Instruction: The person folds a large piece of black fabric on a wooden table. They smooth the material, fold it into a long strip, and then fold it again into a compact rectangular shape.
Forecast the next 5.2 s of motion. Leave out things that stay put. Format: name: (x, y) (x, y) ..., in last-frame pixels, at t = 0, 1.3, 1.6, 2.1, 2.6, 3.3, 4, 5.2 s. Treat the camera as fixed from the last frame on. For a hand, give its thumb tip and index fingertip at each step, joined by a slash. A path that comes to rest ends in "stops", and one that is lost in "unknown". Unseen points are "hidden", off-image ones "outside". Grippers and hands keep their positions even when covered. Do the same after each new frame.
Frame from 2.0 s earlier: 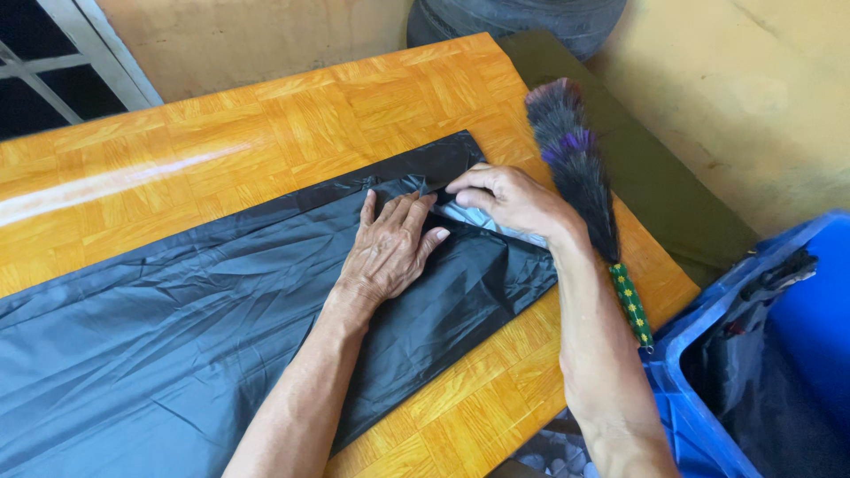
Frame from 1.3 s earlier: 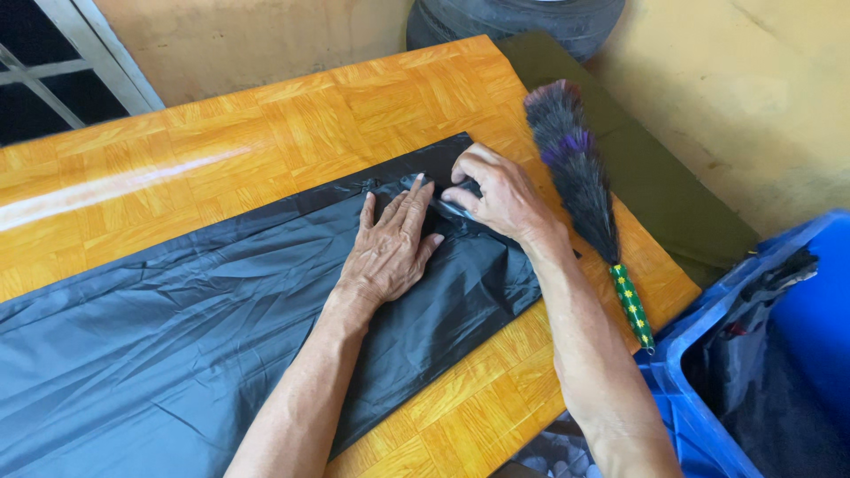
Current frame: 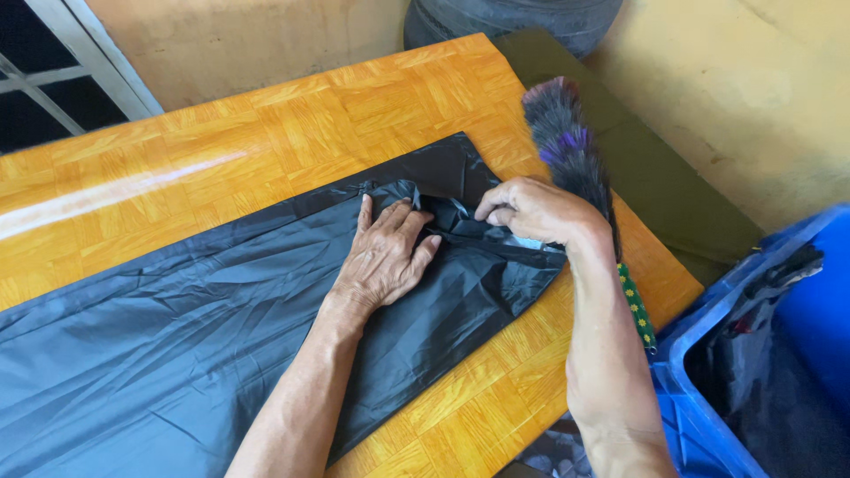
large black fabric: (239, 335) (242, 336) (243, 337) (244, 337) (250, 328) (252, 329) (259, 325) (253, 336)
left hand: (438, 240)/(431, 220) (431, 242)/(428, 228) (428, 238)/(423, 226) (429, 235)/(430, 224) (431, 235)/(425, 212) (433, 242)/(422, 210) (448, 255)/(442, 217) (367, 221)/(354, 201)
right hand: (489, 217)/(477, 223) (453, 200)/(455, 203) (452, 199)/(454, 204) (452, 207)/(457, 184) (450, 193)/(462, 173) (454, 212)/(455, 200) (483, 174)/(480, 162) (493, 196)/(494, 174)

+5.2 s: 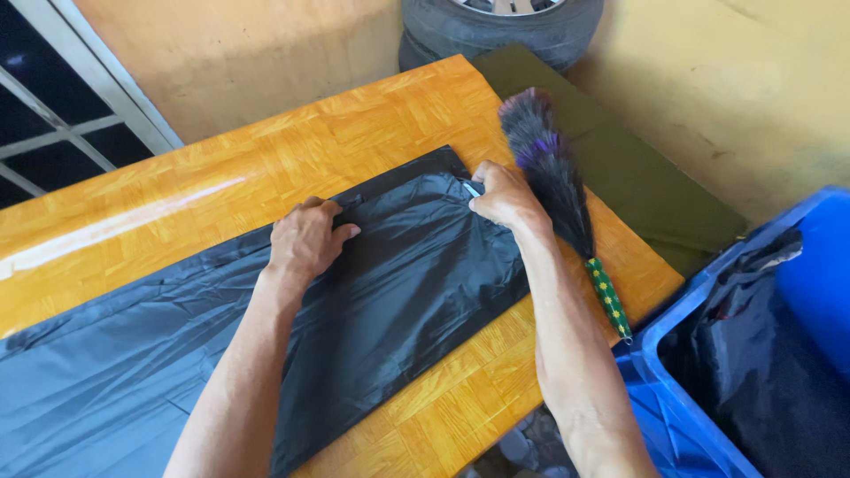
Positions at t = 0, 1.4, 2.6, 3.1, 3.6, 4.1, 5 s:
large black fabric: (252, 339) (247, 339) (217, 353) (253, 331) (258, 329) (259, 324) (260, 319)
left hand: (353, 231)/(342, 213) (353, 225)/(341, 211) (340, 243)/(327, 219) (524, 247)/(470, 236) (459, 254)/(481, 217) (470, 245)/(469, 252) (447, 236)/(428, 216)
right hand: (472, 201)/(473, 181) (405, 311)/(411, 251) (508, 312)/(534, 274) (504, 317)/(487, 295) (541, 282)/(538, 262) (496, 248)/(500, 244) (460, 199)/(448, 197)

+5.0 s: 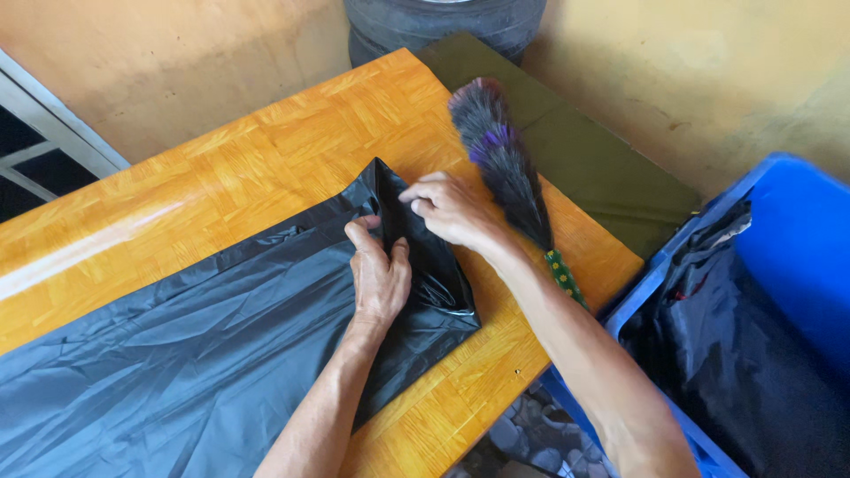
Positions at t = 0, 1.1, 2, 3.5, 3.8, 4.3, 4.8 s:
large black fabric: (206, 356) (204, 366) (206, 360) (157, 426) (167, 419) (174, 430) (169, 437)
left hand: (400, 243)/(377, 224) (404, 248)/(394, 218) (396, 244)/(400, 240) (120, 341)/(102, 327) (131, 335)/(102, 324) (139, 347)/(105, 340) (130, 343)/(99, 345)
right hand: (409, 202)/(398, 201) (460, 322)/(472, 316) (441, 305)/(466, 289) (462, 284)/(484, 266) (463, 283)/(489, 281) (473, 272)/(492, 269) (474, 271)/(492, 266)

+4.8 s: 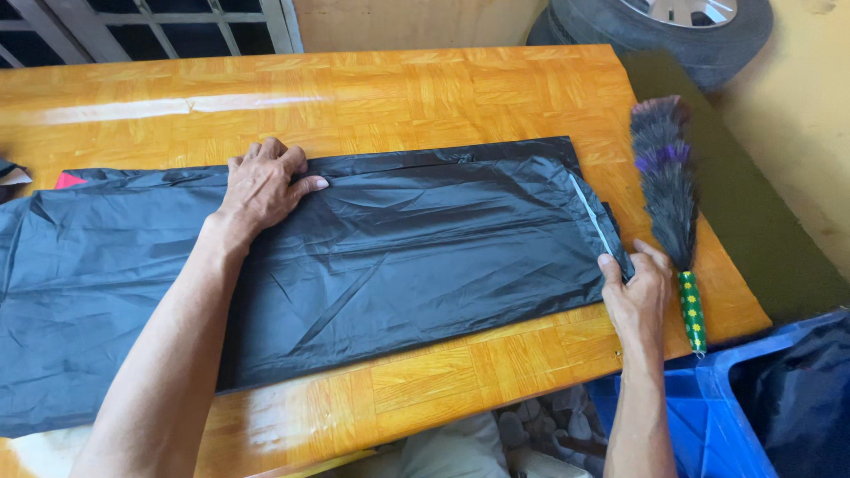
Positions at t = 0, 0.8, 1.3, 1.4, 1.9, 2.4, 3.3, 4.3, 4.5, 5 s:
large black fabric: (319, 266) (339, 263) (340, 258) (344, 255) (348, 255) (356, 252) (361, 242) stops
left hand: (324, 183)/(299, 174) (331, 179)/(305, 173) (332, 182)/(307, 173) (334, 180)/(307, 173) (378, 220)/(381, 185) (503, 214)/(513, 183) (554, 206)/(571, 174) (565, 189)/(576, 184) (562, 188)/(570, 185) (563, 190)/(567, 188)
right hand: (606, 258)/(623, 263) (520, 237)/(557, 204) (456, 203)/(485, 168) (495, 195)/(528, 166) (505, 199)/(541, 169) (555, 209)/(577, 174) (573, 218)/(576, 187) (572, 194)/(582, 181) stops

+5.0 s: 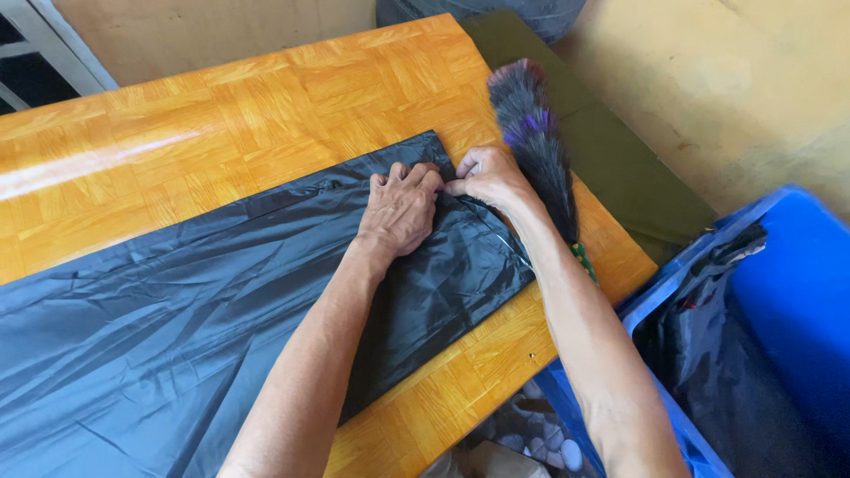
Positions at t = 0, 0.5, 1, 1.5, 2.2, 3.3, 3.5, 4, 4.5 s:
large black fabric: (223, 321) (225, 321) (228, 320) (231, 319) (230, 320) (222, 327) (218, 337) (178, 392) (177, 390)
left hand: (433, 197)/(437, 193) (431, 198)/(430, 184) (431, 199)/(438, 164) (429, 205)/(450, 164) (431, 204)/(444, 159) (441, 206)/(446, 163) (427, 235)/(427, 190) (192, 446)/(138, 375) outside/(57, 443)
right hand: (449, 191)/(457, 175) (433, 173)/(455, 177) (444, 184)/(462, 181) (446, 187)/(476, 188) (473, 213)/(490, 199) (439, 241)/(463, 204) (440, 241)/(466, 207) (375, 254)/(402, 198) outside

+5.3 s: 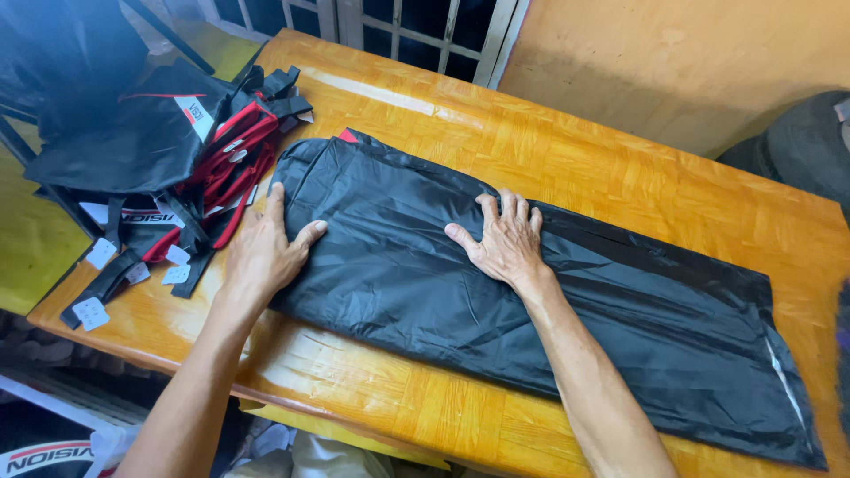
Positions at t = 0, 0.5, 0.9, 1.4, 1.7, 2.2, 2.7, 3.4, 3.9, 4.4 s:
large black fabric: (511, 285) (513, 312) (508, 312) (498, 306) (506, 311) (503, 313) (507, 318) (506, 317) (502, 313) (499, 311)
left hand: (320, 220)/(280, 184) (450, 345)/(442, 284) (469, 372)/(464, 302) (470, 372)/(465, 298) (467, 375)/(462, 300) (469, 380)/(463, 300) (459, 335)/(436, 266) (428, 331)/(403, 255) (428, 332)/(404, 255) (464, 301)/(457, 254)
right hand: (451, 226)/(481, 204) (454, 251)/(481, 213) (453, 246)/(478, 209) (485, 235)/(499, 207) (470, 239)/(488, 206) (470, 243)/(491, 219) (463, 252)/(483, 224) (445, 312)/(465, 263) (437, 342)/(468, 281) (451, 320)/(470, 281)

